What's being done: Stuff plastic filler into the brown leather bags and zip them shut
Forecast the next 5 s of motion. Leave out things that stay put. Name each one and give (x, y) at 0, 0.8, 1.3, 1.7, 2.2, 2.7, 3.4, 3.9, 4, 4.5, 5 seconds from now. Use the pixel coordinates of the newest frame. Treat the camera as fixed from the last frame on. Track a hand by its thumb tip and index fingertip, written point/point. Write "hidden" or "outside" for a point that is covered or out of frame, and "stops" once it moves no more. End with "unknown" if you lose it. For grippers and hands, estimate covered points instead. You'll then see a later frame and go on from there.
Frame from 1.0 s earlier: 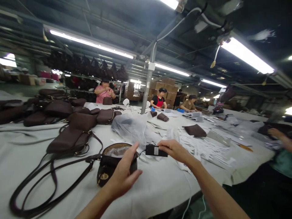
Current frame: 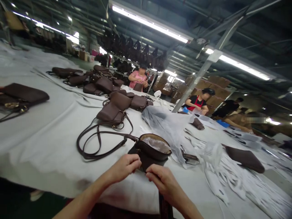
black hang tag with string: (165, 206) (148, 156) (143, 154) (142, 154) (138, 151) hidden hidden hidden hidden hidden (142, 154)
left hand: (141, 162)/(138, 168) (133, 134)/(135, 138) (133, 134)/(135, 137) (136, 144)/(138, 140) (132, 143)/(132, 145) (131, 136)/(131, 136) (133, 135)/(132, 136) (133, 135)/(133, 135) (134, 135)/(133, 135) (134, 134)/(133, 135) (132, 132)/(133, 133)
right hand: (148, 172)/(149, 181) (141, 138)/(142, 141) (139, 136)/(142, 140) (138, 137)/(140, 139) (140, 138)/(138, 138) (136, 136)/(133, 141) (137, 136)/(135, 140) (137, 136)/(135, 140) (137, 136)/(135, 140) (137, 135)/(136, 140) (138, 134)/(135, 136)

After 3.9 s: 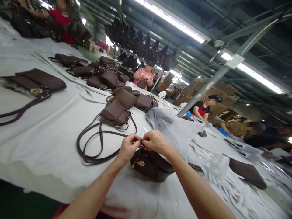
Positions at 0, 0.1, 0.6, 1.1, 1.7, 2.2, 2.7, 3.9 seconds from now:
black hang tag with string: hidden hidden hidden (150, 165) (128, 162) stops
right hand: (146, 143)/(142, 147) (145, 143)/(143, 147) (146, 142)/(144, 147) (146, 140)/(142, 142) (144, 140)/(142, 144) (146, 140)/(143, 142) (145, 141)/(142, 144) (145, 136)/(141, 135)

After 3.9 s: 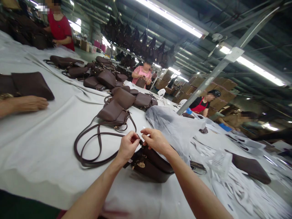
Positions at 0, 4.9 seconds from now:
small white folding fan: (220, 164) (237, 163)
right hand: (144, 137)/(139, 136) (215, 168)/(212, 166)

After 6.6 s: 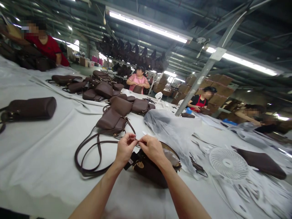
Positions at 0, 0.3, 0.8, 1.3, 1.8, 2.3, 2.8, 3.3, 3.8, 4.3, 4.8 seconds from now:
brown leather bag with strap and gold charm: (154, 168) (154, 168) (149, 159) (149, 155) (155, 166) (156, 167) (156, 167) (155, 166) (154, 164) (152, 160) (151, 161)
black hang tag with string: (130, 161) (131, 163) (131, 164) (131, 164) (130, 163) (132, 162) (133, 161) (134, 162) (134, 157) (135, 151) (135, 154)
left hand: (138, 141)/(136, 137) (137, 141)/(136, 136) (137, 143)/(137, 137) (139, 144)/(138, 137) (139, 142)/(142, 136) (140, 140)/(138, 135) (140, 140)/(137, 136) (142, 143)/(140, 141) (142, 143)/(138, 145) stops
right hand: (140, 143)/(138, 144) (141, 142)/(139, 144) (137, 140)/(136, 144) (137, 139)/(135, 141) (140, 137)/(138, 140) (142, 135)/(140, 137) (139, 139)/(137, 142) (140, 138)/(139, 140) (139, 136)/(138, 137) (141, 142)/(137, 143) (137, 139)/(135, 140)

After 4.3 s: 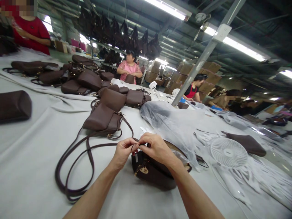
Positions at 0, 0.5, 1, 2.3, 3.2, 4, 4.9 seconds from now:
brown leather bag with strap and gold charm: (159, 170) (159, 170) (159, 170) (163, 172) (148, 175) (148, 171) (142, 173)
black hang tag with string: (136, 159) (136, 163) (136, 163) (135, 171) (135, 136) (123, 187) (129, 159)
left hand: (140, 145)/(139, 146) (139, 145)/(139, 149) (136, 143)/(134, 143) (132, 147)/(130, 145) (121, 139)/(127, 137) (117, 134)/(124, 137) (117, 138)/(119, 130)
right hand: (142, 146)/(138, 147) (137, 142)/(134, 144) (137, 141)/(136, 145) (137, 159)/(138, 163) (129, 139)/(131, 139) (122, 192)/(122, 189) (137, 162)/(133, 163)

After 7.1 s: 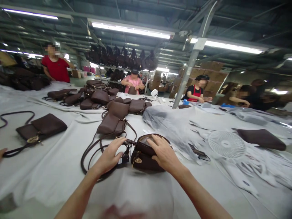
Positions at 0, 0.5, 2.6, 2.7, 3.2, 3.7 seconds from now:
brown leather bag with strap and gold charm: (150, 156) (149, 158) (145, 164) (148, 164) (147, 165) (143, 161)
black hang tag with string: (123, 160) (111, 168) stops
left hand: (120, 152)/(126, 141) (118, 125)/(118, 127) (132, 110)/(131, 110) (138, 112)/(137, 112) (137, 122)/(132, 129) (116, 104)/(115, 111)
right hand: (154, 156)/(146, 141) (154, 155)/(148, 156) unknown

